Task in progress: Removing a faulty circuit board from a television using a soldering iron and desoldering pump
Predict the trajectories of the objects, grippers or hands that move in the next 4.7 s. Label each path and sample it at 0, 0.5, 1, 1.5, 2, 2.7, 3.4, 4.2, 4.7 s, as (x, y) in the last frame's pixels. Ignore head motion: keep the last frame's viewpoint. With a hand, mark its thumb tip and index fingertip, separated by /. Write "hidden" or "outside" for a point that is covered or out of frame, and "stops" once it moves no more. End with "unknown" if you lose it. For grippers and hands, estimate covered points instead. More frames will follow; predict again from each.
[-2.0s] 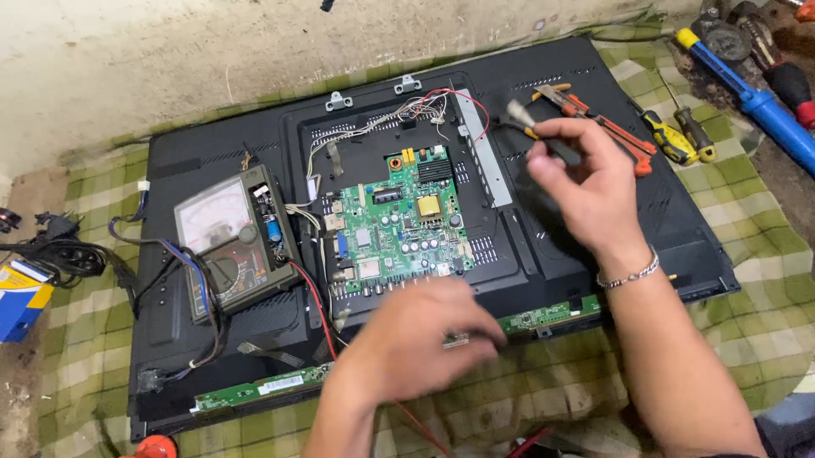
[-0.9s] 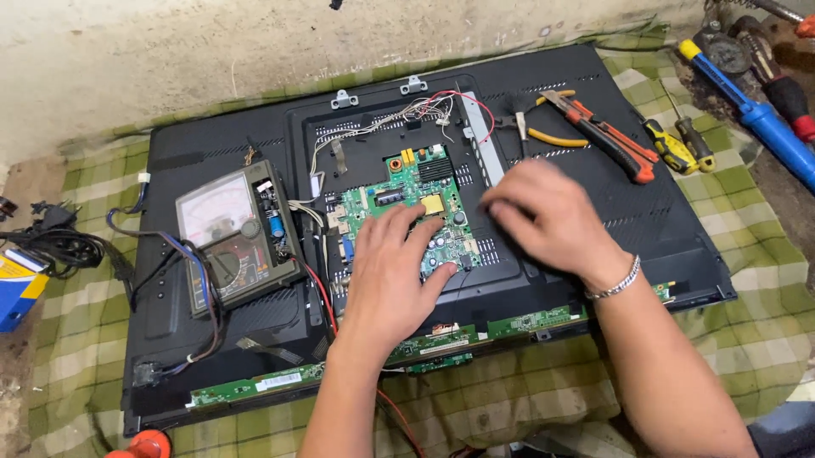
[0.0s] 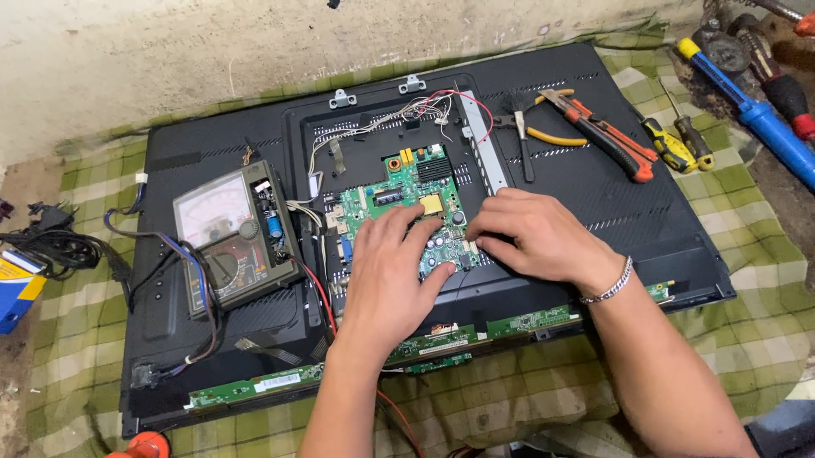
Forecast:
orange and black utility knife: (601, 135) (601, 135) (601, 135) (601, 135) (591, 124) (586, 107) (606, 97) (581, 108) (590, 109)
left hand: (450, 267)/(440, 222) (450, 267)/(440, 222) (453, 268)/(441, 224) (451, 266)/(440, 223) (460, 273)/(435, 220) (452, 279)/(431, 215) (447, 281)/(425, 221) stops
right hand: (479, 239)/(481, 243) (472, 234)/(489, 245) (470, 226)/(490, 242) (502, 191)/(497, 182) (609, 150)/(623, 113) (583, 137)/(605, 110) (593, 131)/(618, 93) (575, 140)/(594, 106) (575, 134)/(588, 108)

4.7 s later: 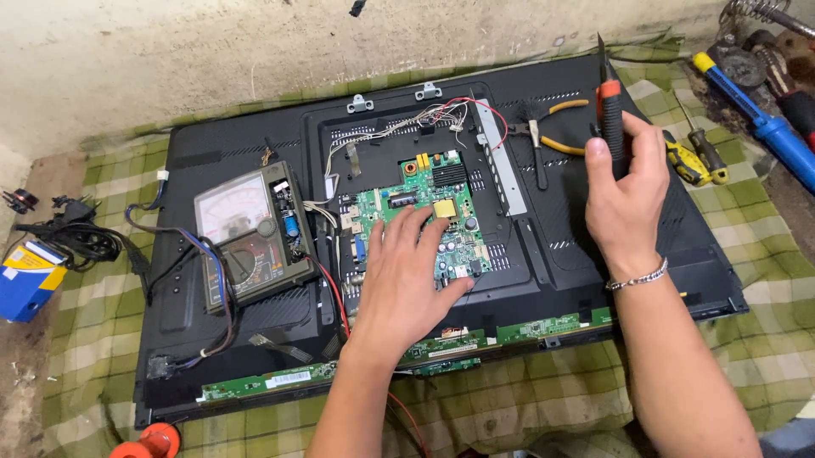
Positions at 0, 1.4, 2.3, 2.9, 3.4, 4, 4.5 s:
orange and black utility knife: (611, 120) (603, 115) (575, 141) (571, 144) (560, 154) (583, 168) (583, 168)
green TV main circuit board: (418, 221) (348, 184) (362, 210) (359, 212) (357, 206) (433, 194) (445, 228)
left hand: (467, 282)/(441, 223) (301, 221)/(298, 210) (243, 229)/(279, 214) (242, 232)/(279, 211) (247, 228)/(283, 204) (367, 241)/(363, 215) (365, 266)/(369, 253)
right hand: (595, 144)/(609, 118) (597, 145)/(618, 117) (570, 171)/(591, 139) (566, 175)/(589, 139) (553, 164)/(575, 127) (531, 183)/(503, 175) (514, 191)/(502, 177)

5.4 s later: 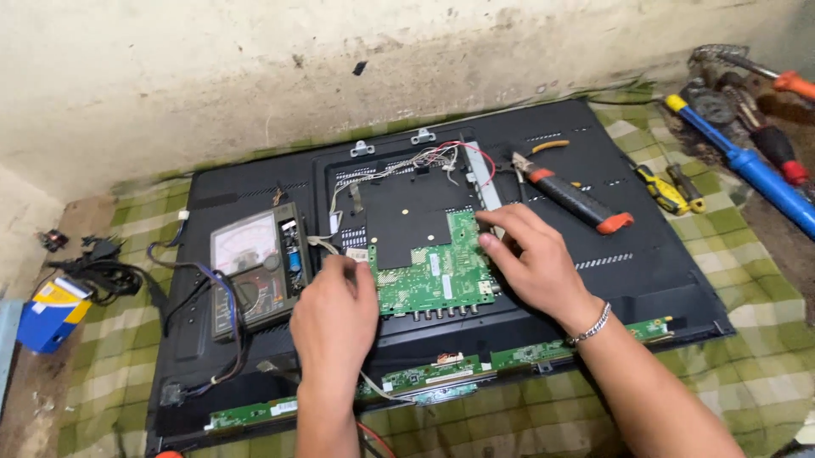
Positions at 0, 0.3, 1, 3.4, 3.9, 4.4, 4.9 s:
green TV main circuit board: (427, 254) (424, 261) (388, 268) (410, 254) stops
orange solder spool: (168, 454) (168, 454) (168, 454) outside (400, 261) (419, 292) (362, 263)
orange soldering iron: (779, 79) (779, 79) (779, 79) hidden (476, 209) (466, 239) (536, 204)
left hand: (363, 269)/(356, 275) (372, 258)/(363, 252) (342, 264)/(340, 256) outside (405, 277)/(355, 230) (422, 274)/(405, 262) (370, 276)/(345, 255)
right hand: (484, 238)/(475, 217) (507, 217)/(497, 200) (450, 215)/(457, 204) (639, 183)/(625, 183) (468, 264)/(484, 227) (458, 270)/(462, 268) (572, 192)/(555, 196)

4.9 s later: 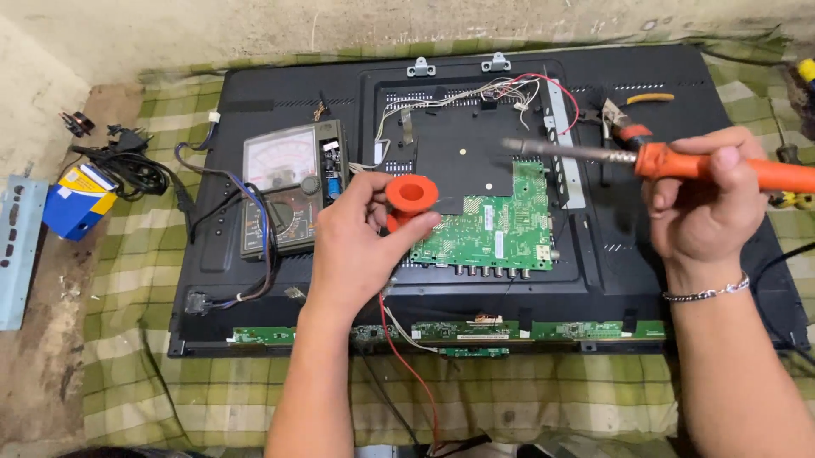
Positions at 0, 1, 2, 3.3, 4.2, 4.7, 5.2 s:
orange solder spool: (410, 202) (413, 222) (417, 223) (417, 224) (409, 219) (414, 223) (416, 224)
orange soldering iron: (662, 162) (602, 209) (606, 209) (605, 210) (601, 205) (597, 208) (596, 212)
left hand: (431, 223)/(402, 192) (434, 247)/(410, 215) (437, 246)/(412, 215) (436, 249)/(411, 216) (431, 242)/(408, 207) (435, 245)/(411, 212) (437, 246)/(409, 217)
right hand: (730, 152)/(696, 154) (649, 191)/(623, 196) (649, 191)/(619, 197) (642, 197)/(620, 198) (649, 189)/(623, 193) (644, 195)/(619, 195) (642, 200)/(617, 200)

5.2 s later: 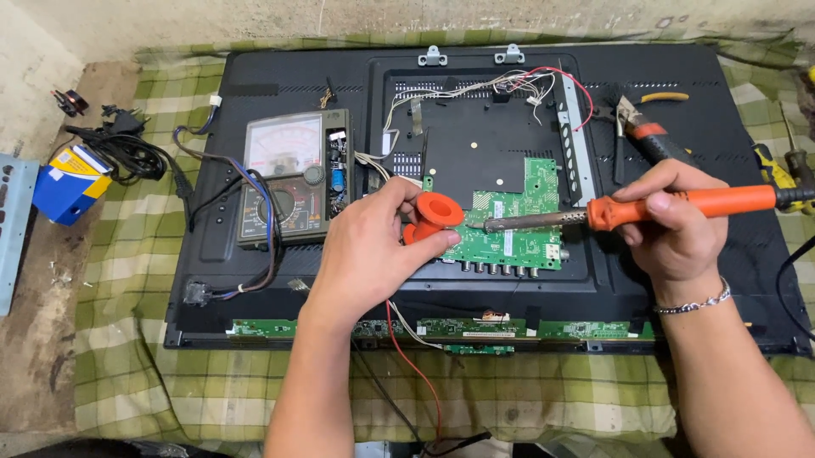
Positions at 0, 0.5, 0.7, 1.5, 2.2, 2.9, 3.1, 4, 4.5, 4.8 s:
orange soldering iron: (621, 212) (621, 228) (619, 233) (620, 239) (619, 249) stops
right hand: (660, 203)/(634, 202) (656, 229)/(632, 214) (653, 236)/(632, 221) (656, 237)/(635, 224) (653, 248)/(633, 235) (660, 249)/(636, 233) (660, 249)/(636, 234) (660, 250)/(637, 240) (665, 252)/(635, 236) (666, 251)/(637, 242)

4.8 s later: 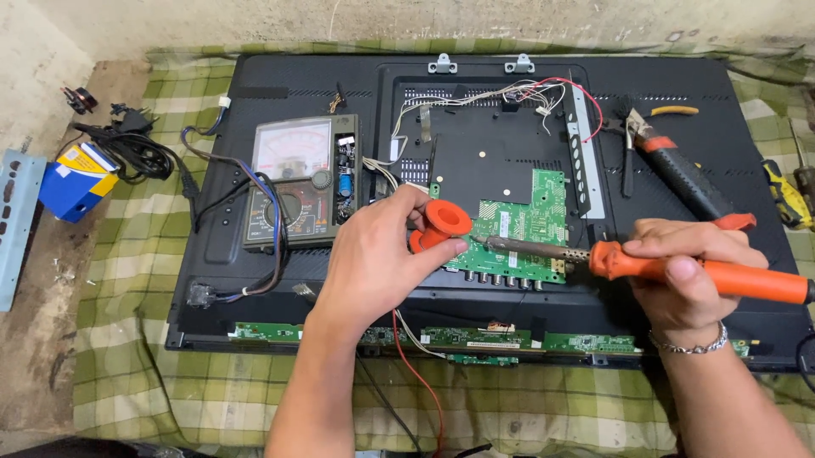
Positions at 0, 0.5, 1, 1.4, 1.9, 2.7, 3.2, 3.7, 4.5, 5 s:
orange solder spool: (441, 226) (441, 227) (441, 227) (441, 228) (441, 228) (441, 227) (441, 228) (441, 227) (354, 210) hidden
orange soldering iron: (628, 262) (626, 262) (626, 258) (629, 258) (626, 256) (627, 255) (629, 257) (629, 254) outside outside
left hand: (456, 251)/(430, 219) (456, 250)/(429, 219) (456, 249)/(428, 221) (456, 251)/(428, 219) (456, 251)/(428, 221) (456, 250)/(428, 221) (458, 251)/(429, 221) (457, 250)/(428, 220) (389, 230)/(332, 184) unknown
right hand: (672, 265)/(643, 255) (674, 263)/(641, 254) (678, 257)/(644, 252) (681, 257)/(647, 253) (679, 252)/(646, 251) (680, 251)/(650, 249) (687, 249)/(651, 249) (686, 247)/(647, 242) outside outside

